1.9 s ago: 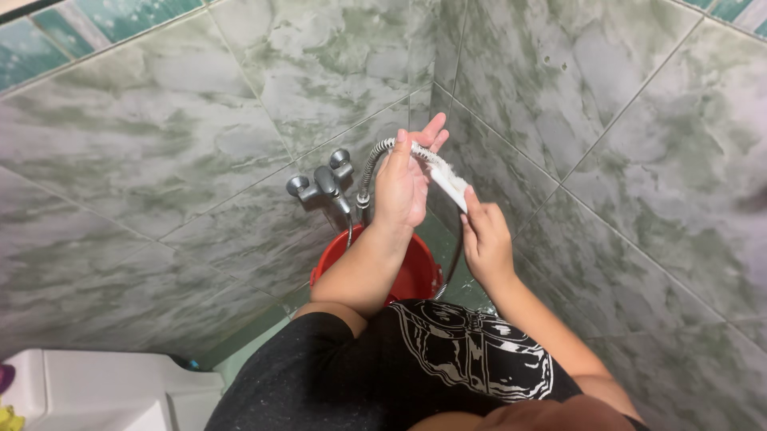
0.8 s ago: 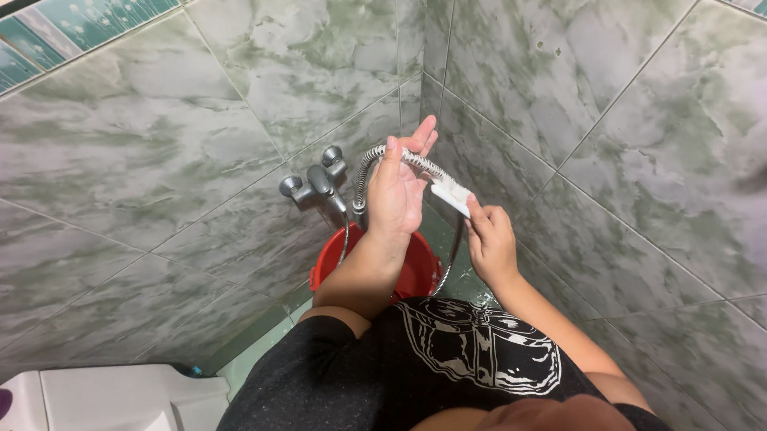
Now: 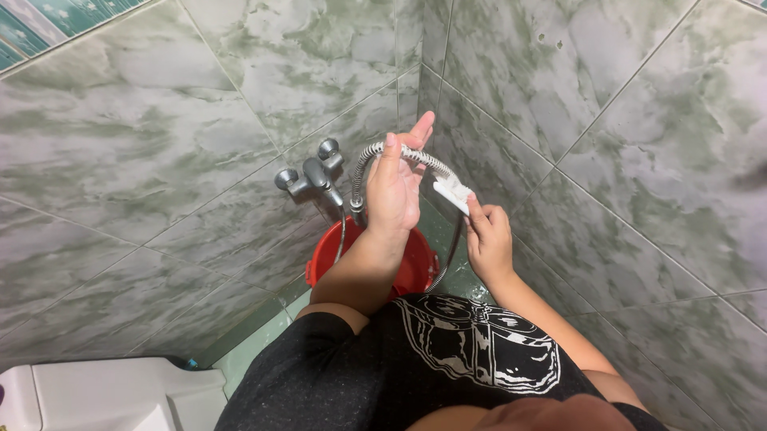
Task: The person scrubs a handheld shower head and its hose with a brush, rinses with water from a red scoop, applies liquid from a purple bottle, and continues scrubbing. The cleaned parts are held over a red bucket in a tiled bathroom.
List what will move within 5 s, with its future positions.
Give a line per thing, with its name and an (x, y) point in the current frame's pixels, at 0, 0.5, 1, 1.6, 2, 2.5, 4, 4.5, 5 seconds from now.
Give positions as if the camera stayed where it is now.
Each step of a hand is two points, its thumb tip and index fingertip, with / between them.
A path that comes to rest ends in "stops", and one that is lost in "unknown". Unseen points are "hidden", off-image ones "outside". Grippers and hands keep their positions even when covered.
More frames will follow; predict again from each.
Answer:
white scrub brush: (457, 196) (450, 194) (441, 189) (442, 193) (464, 206) (459, 204) (455, 210) (442, 182) (438, 202)
metal shower hose with shower head: (417, 156) (413, 162) (413, 164) (415, 169) (413, 170) (421, 174) (415, 184) (415, 182) (401, 173)
left hand: (388, 138)/(414, 143) (385, 143)/(412, 149) (392, 150)/(417, 157) (395, 153)/(420, 162) (391, 152)/(414, 158) (397, 154)/(423, 160) (388, 150)/(409, 162) (390, 144)/(409, 160) (373, 134)/(394, 149)
right hand: (467, 217)/(467, 192) (464, 217)/(465, 193) (460, 214)/(459, 190) (462, 220)/(461, 196) (474, 228)/(476, 203) (473, 226)/(474, 202) (468, 235)/(472, 205) (457, 212)/(459, 180) (455, 224)/(454, 195)

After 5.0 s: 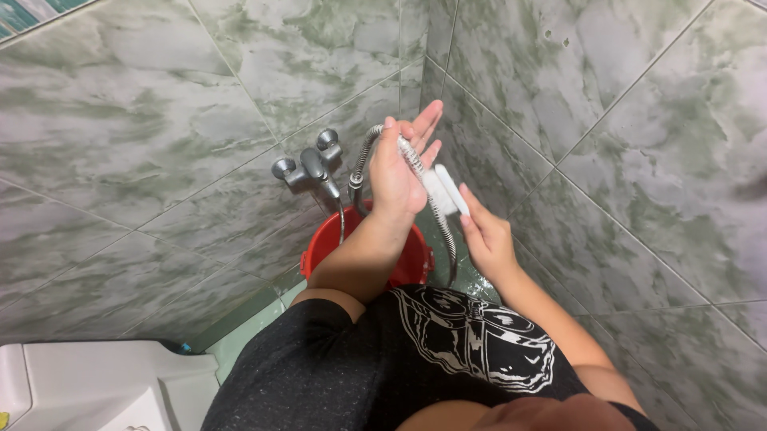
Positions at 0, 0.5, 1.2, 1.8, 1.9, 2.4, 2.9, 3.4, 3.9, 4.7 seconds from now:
white scrub brush: (448, 193) (445, 201) (449, 198) (451, 187) (455, 196) (452, 180) (448, 182) (457, 202) (453, 201) (457, 211)
metal shower hose with shower head: (415, 162) (404, 154) (409, 152) (413, 142) (411, 140) (416, 147) (414, 141) (422, 162) (419, 166) (414, 176)
left hand: (389, 121)/(409, 136) (362, 107)/(384, 120) (372, 107)/(401, 102) (374, 94)/(399, 86) (366, 92)/(391, 84) (381, 109)/(399, 104) (386, 111)/(389, 111) (377, 117)/(380, 116) (370, 120)/(375, 119) (364, 128)/(372, 127)
right hand: (464, 216)/(465, 186) (462, 224)/(462, 195) (462, 223)/(465, 193) (463, 213)/(468, 184) (465, 220)/(470, 192) (464, 208)/(472, 180) (461, 213)/(460, 188) (468, 224)/(466, 201) stops

